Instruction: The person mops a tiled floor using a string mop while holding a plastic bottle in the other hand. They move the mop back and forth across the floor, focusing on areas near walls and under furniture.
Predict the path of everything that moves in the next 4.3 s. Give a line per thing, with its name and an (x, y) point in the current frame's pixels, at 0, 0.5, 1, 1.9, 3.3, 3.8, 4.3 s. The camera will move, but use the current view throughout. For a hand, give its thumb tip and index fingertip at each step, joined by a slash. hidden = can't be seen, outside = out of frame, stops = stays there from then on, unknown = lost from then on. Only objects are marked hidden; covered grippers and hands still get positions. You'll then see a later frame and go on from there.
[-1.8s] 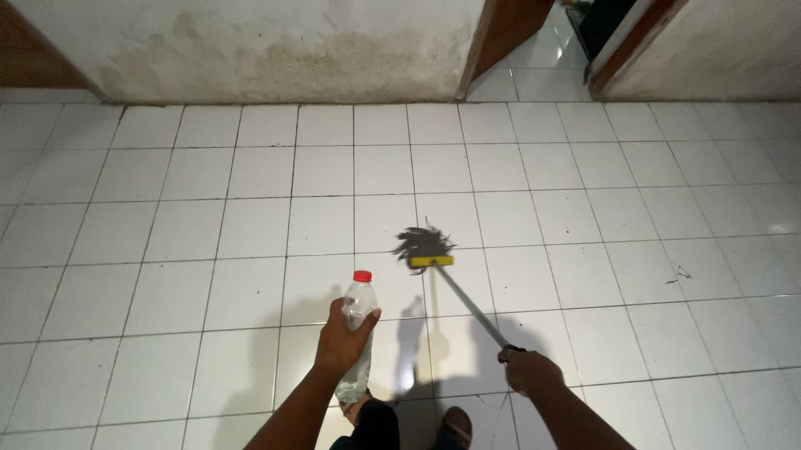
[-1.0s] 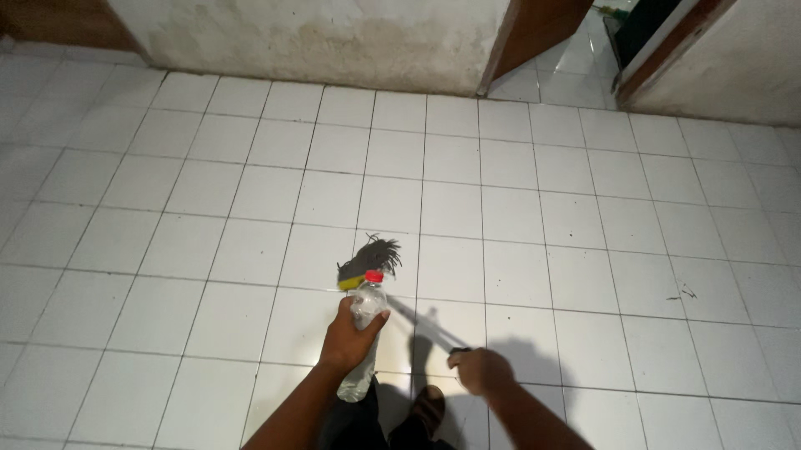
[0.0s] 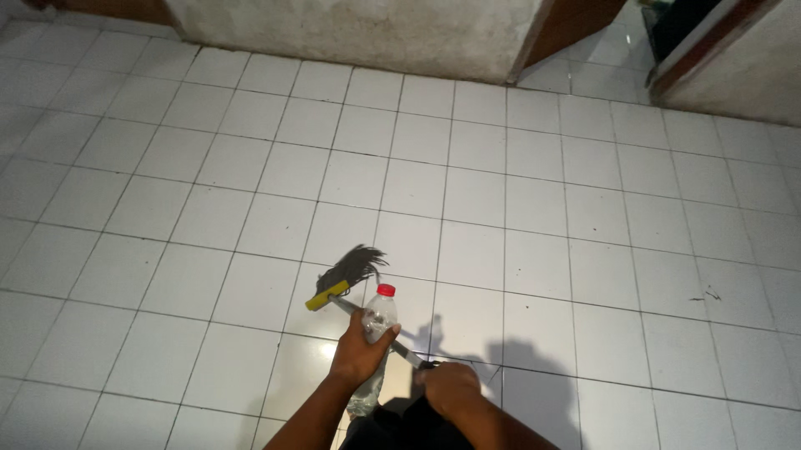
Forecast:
string mop with yellow head and metal handle: (354, 311) (450, 288) (415, 276) (325, 156) (291, 237) (321, 253) (316, 136)
clear plastic bottle with red cap: (374, 349) (339, 351) (323, 320) (289, 223) (324, 322) (350, 315) (365, 251)
left hand: (398, 329)/(370, 315) (361, 327)/(334, 316) (343, 297)/(319, 289) (291, 192)/(270, 215) (307, 298)/(294, 331) (338, 296)/(318, 329) (353, 236)/(338, 269)
right hand: (436, 390)/(422, 383) (503, 369)/(494, 361) (432, 343)/(430, 333) (374, 166)/(375, 159) (363, 211)/(334, 211) (371, 189)/(352, 190) (348, 96)/(338, 99)

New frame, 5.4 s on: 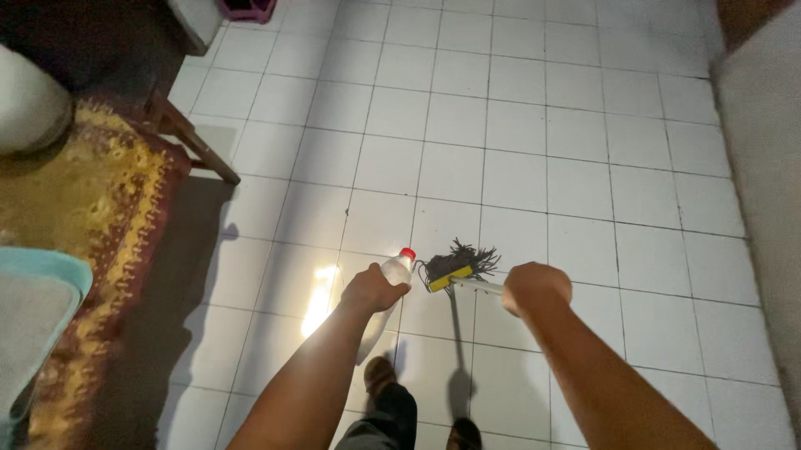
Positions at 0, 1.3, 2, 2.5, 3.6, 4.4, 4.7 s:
string mop with yellow head and metal handle: (478, 284) (428, 278) (467, 301) (487, 262) (392, 303) (459, 284) (404, 312)
clear plastic bottle with red cap: (382, 300) (280, 252) (330, 326) (362, 365) (333, 406) (324, 414) (301, 399)
left hand: (409, 289)/(377, 274) (295, 219)/(265, 226) (342, 308)/(321, 297) (375, 350)/(351, 338) (343, 392)/(318, 380) (334, 398)/(310, 387) (312, 383)/(291, 369)
right hand: (525, 303)/(525, 302) (475, 294)/(478, 296) (512, 332)/(509, 311) (536, 285)/(536, 273) (468, 353)/(447, 337) (486, 339)/(482, 319) (441, 379)/(438, 353)

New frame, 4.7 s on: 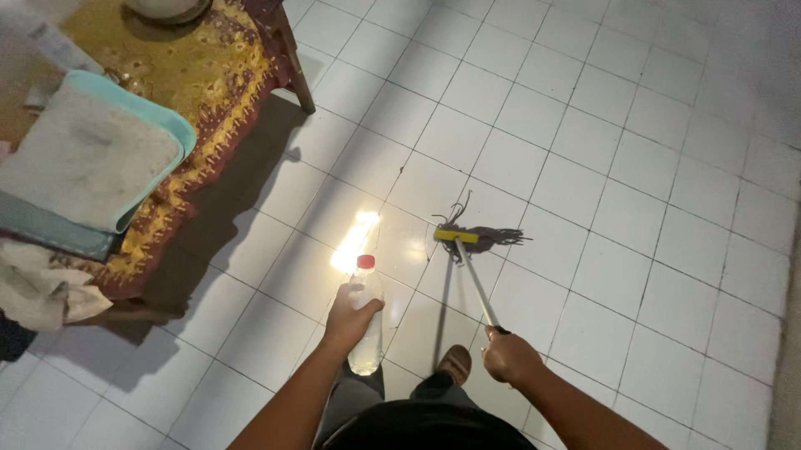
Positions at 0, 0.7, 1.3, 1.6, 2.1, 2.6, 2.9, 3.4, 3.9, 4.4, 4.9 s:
string mop with yellow head and metal handle: (474, 278) (510, 266) (395, 236) (467, 243) (442, 229) (290, 237) (351, 258) (371, 254) (324, 265) (445, 273) (344, 246)
clear plastic bottle with red cap: (365, 315) (312, 290) (303, 290) (304, 287) (278, 280) (222, 252) (227, 250) (239, 252) (238, 300) (255, 261) (276, 265)
left hand: (381, 304)/(362, 287) (327, 281)/(314, 264) (317, 278)/(301, 263) (318, 271)/(301, 258) (290, 265)/(278, 254) (235, 240)/(228, 226) (241, 240)/(239, 228) (253, 244)/(250, 231) (250, 288)/(240, 276) (269, 253)/(260, 243) (288, 251)/(278, 243)
right hand: (493, 348)/(494, 326) (526, 321)/(526, 306) (444, 292)/(442, 275) (533, 312)/(527, 296) (450, 291)/(458, 275) (327, 286)/(347, 296) (392, 340)/(398, 326) (363, 326)/(378, 312) (377, 321)/(378, 316) (454, 347)/(464, 334) (380, 315)/(381, 299)

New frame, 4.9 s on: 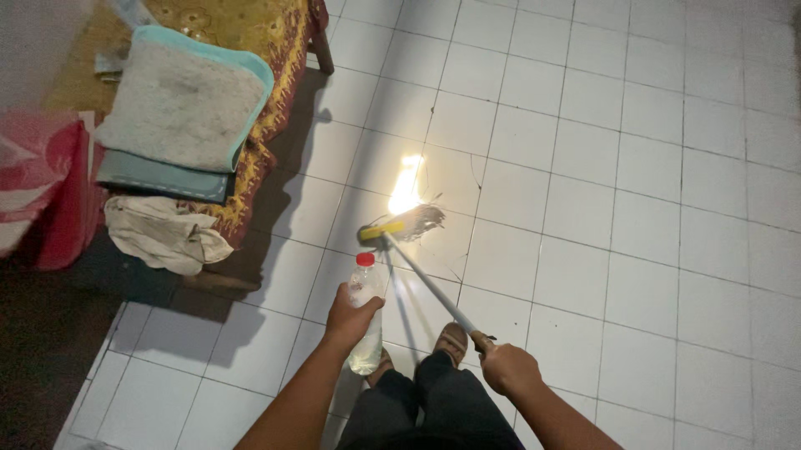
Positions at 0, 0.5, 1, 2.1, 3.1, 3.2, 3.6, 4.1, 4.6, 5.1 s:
string mop with yellow head and metal handle: (424, 279) (430, 251) (414, 234) (368, 190) (392, 174) (396, 164) (378, 173) (336, 207) (393, 136) (328, 208)
clear plastic bottle with red cap: (365, 314) (388, 314) (379, 305) (379, 242) (383, 217) (382, 216) (374, 218) (367, 221) stops
left hand: (379, 298)/(360, 286) (399, 299)/(377, 292) (389, 290)/(368, 287) (387, 228)/(368, 228) (393, 201)/(370, 201) (392, 203)/(369, 203) (383, 204)/(362, 205) (374, 206)/(352, 207) (373, 210)/(349, 212) (372, 213)/(345, 213)
right hand: (483, 352)/(474, 332) (500, 283)/(488, 275) (489, 264)/(489, 248) (450, 208)/(446, 193) (456, 190)/(453, 175) (460, 187)/(459, 171) (417, 200)/(419, 187) (411, 201)/(404, 188) (433, 169)/(438, 161) (394, 228)/(384, 209)

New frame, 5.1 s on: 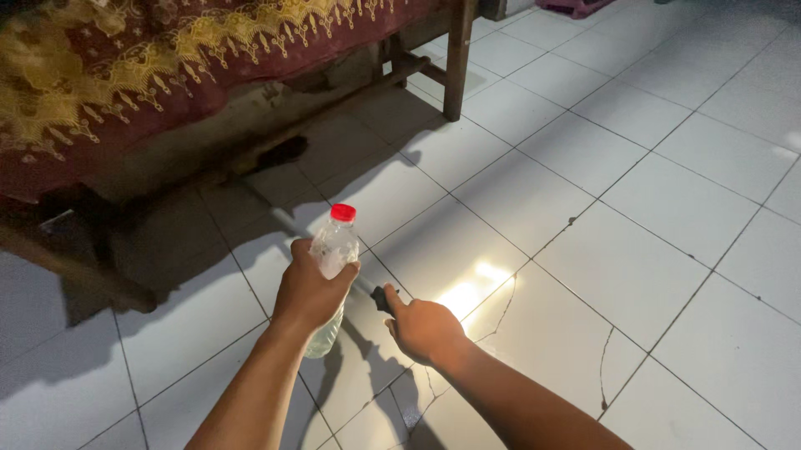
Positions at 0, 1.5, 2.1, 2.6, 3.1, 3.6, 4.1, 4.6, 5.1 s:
string mop with yellow head and metal handle: (297, 229) (387, 220) (360, 292) (377, 268) (280, 294) (297, 265) (439, 223) (395, 306) (419, 241)
clear plastic bottle with red cap: (329, 280) (335, 287) (335, 284) (339, 282) (342, 285) (351, 283) (361, 280) (376, 277) (387, 268)
left hand: (356, 263)/(316, 247) (361, 267)/(321, 255) (361, 266)/(318, 253) (366, 264)/(323, 251) (369, 264)/(326, 253) (377, 265)/(335, 250) (388, 263)/(345, 249) (404, 257)/(359, 245) (414, 253)/(373, 240)
right hand: (390, 322)/(391, 281) (458, 311)/(461, 278) (474, 322)/(496, 309) (555, 305)/(562, 289) (441, 335)/(445, 312) (454, 332)/(471, 319) (525, 321)/(543, 331) (476, 352)/(492, 340) (520, 308)/(540, 307)

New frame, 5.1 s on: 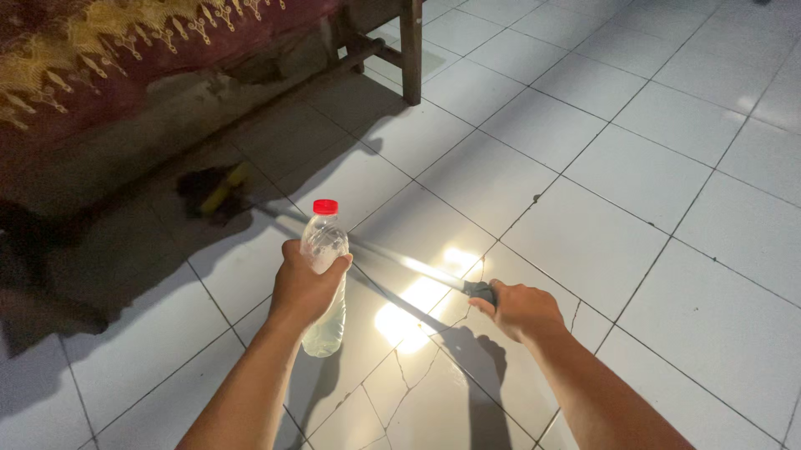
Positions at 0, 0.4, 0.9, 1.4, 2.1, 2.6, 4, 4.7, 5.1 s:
string mop with yellow head and metal handle: (363, 243) (414, 200) (291, 240) (419, 206) (285, 273) (407, 244) (375, 272) (361, 293) (342, 312)
clear plastic bottle with red cap: (324, 278) (323, 273) (336, 265) (331, 272) (339, 281) (349, 273) (315, 277) (331, 277) (315, 277)
left hand: (349, 259)/(308, 249) (349, 259)/(312, 245) (360, 253)/(323, 241) (356, 256)/(317, 242) (365, 265)/(326, 250) (374, 261)/(338, 246) (338, 261)/(304, 248) (354, 263)/(321, 249) (338, 262)/(305, 250)
right hand: (470, 299)/(493, 294) (458, 284)/(479, 301) (409, 320)/(430, 313) (498, 289)/(523, 301) (423, 351)/(445, 346) (506, 320)/(532, 328) (509, 347)/(538, 339) (448, 358)/(472, 368) (451, 347)/(475, 332)

